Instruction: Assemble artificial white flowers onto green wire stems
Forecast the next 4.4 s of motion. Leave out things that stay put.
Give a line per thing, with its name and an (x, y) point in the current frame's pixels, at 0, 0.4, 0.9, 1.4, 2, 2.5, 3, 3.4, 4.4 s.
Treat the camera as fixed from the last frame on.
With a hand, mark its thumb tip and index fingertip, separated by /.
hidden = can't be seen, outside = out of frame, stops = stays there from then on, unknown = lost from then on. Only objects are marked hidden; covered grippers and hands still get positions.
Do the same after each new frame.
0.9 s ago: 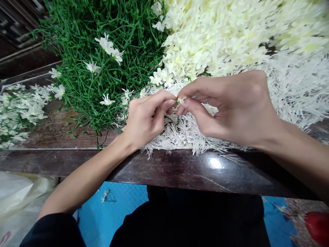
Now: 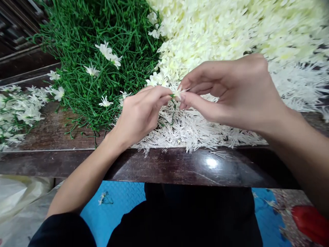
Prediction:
green branched wire stem: (171, 98) (167, 96) (136, 81) (133, 83) (139, 88) (143, 98) (151, 99) (144, 94) (159, 94)
white artificial flower: (177, 94) (173, 95) (138, 62) (131, 66) (139, 71) (140, 82) (140, 86) (135, 80) (142, 89)
white artificial flower: hidden hidden hidden hidden (184, 79) (191, 75) (173, 91) (170, 91) (177, 99)
left hand: (170, 98)/(172, 104) (166, 98)/(170, 98) (158, 79)/(148, 82) (169, 90)/(142, 85) (176, 99)/(156, 91) (175, 101)/(166, 96) (181, 103)/(170, 93) (169, 90)/(160, 90) (175, 101)/(167, 98)
right hand: (179, 100)/(181, 101) (205, 68)/(205, 67) (197, 88)/(188, 88) (186, 90)/(180, 93) (192, 83)/(183, 88) (201, 75)/(183, 76) (179, 96)/(174, 93) (186, 95)/(185, 93) (181, 102)/(182, 106)

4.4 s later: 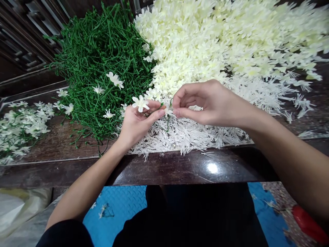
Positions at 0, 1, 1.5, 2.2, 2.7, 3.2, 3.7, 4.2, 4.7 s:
white artificial flower: (140, 104) (144, 125) (135, 119) (131, 116) (140, 122) (138, 121) (140, 120) (135, 114) (142, 107)
white artificial flower: (169, 110) (168, 111) (167, 107) (166, 108) (166, 110) (166, 110) (166, 106) (172, 101) (171, 102)
right hand: (171, 114)/(173, 116) (168, 114)/(177, 110) (174, 110)/(176, 111) (169, 111)/(166, 117) (167, 113)/(167, 120) (166, 112)/(169, 118) (164, 116)/(168, 115) (166, 109)/(174, 107) (171, 108)/(174, 108)

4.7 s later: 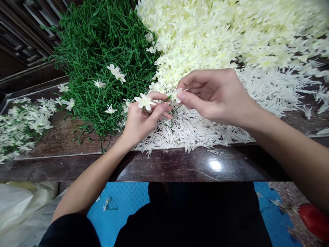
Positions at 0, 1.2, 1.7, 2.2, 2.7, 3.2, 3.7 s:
green branched wire stem: (161, 102) (150, 123) (152, 125) (153, 125) (153, 120) (155, 114) (153, 121)
white artificial flower: (145, 102) (170, 128) (172, 127) (173, 125) (171, 122) (171, 124) (171, 127)
white artificial flower: (176, 95) (170, 103) (170, 105) (170, 107) (169, 98) (174, 89) (168, 101)
left hand: (171, 104)/(168, 101) (167, 107)/(165, 109) (168, 108)/(168, 112) (170, 109)/(168, 115) (168, 105)/(167, 107) (166, 100)/(168, 96) (164, 106)/(167, 109)
right hand: (176, 101)/(179, 101) (170, 108)/(175, 114) (168, 110)/(174, 117) (169, 112)/(174, 121) (171, 107)/(171, 111) (177, 100)/(176, 100) (173, 111)/(172, 112)

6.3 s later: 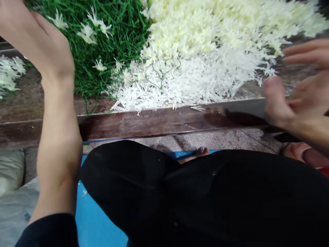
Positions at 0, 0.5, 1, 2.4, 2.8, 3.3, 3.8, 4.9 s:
white artificial flower: hidden hidden hidden (149, 34) (148, 27) (152, 31) (153, 25) (164, 21)
white plastic stamen: hidden hidden hidden (157, 63) (166, 40) (176, 37) (172, 25) (168, 18)

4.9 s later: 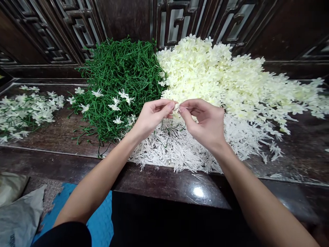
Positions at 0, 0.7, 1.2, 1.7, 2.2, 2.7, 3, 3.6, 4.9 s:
white artificial flower: (176, 106) (177, 109) (177, 106) (186, 107) (188, 106) (185, 102) (185, 103) (186, 106) (188, 103)
green branched wire stem: hidden hidden hidden hidden (167, 115) (178, 107) (178, 107) (179, 110) (182, 108)
white plastic stamen: (179, 107) (178, 109) (178, 106) (186, 107) (188, 106) (187, 102) (186, 103) (187, 106) (190, 104)
left hand: (176, 106)/(178, 107) (180, 111)/(179, 107) (176, 109)/(174, 101) (168, 108)/(168, 109) (164, 111)/(165, 112) (176, 108)/(180, 107) (178, 109)/(182, 110) (174, 111)/(182, 114) (179, 108)/(183, 109)
right hand: (179, 110)/(177, 110) (181, 110)/(176, 112) (175, 113)/(178, 100) (181, 108)/(185, 110) (186, 104)/(189, 107) (181, 107)/(182, 106) (182, 110)/(184, 107) (185, 110)/(183, 111) (188, 107)/(185, 106)

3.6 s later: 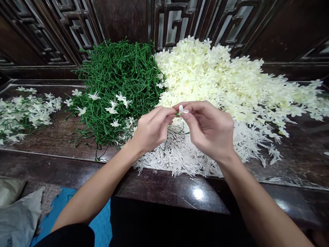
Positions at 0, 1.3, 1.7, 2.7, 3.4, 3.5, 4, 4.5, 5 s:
white artificial flower: (182, 110) (185, 108) (181, 112) (180, 109) (168, 97) (168, 97) hidden hidden hidden
green branched wire stem: (176, 115) (179, 112) (176, 116) (174, 113) (163, 117) (163, 120) (168, 113) (160, 101) (152, 100)
white plastic stamen: (184, 111) (187, 109) (182, 113) (181, 110) (169, 96) (169, 96) hidden hidden hidden
left hand: (171, 116)/(179, 118) (176, 113)/(180, 114) (174, 115)/(175, 118) (172, 112)/(173, 115) (164, 102)/(165, 103) (163, 104)/(164, 103) (179, 119)/(180, 110) (163, 104)/(164, 104) (159, 101)/(157, 96)
right hand: (182, 115)/(180, 116) (185, 112)/(182, 111) (180, 116)/(179, 116) (178, 116)/(177, 114) (175, 121)/(176, 109) (170, 128)/(173, 118) (178, 115)/(183, 108) (169, 137)/(169, 137) (176, 129)/(175, 132)

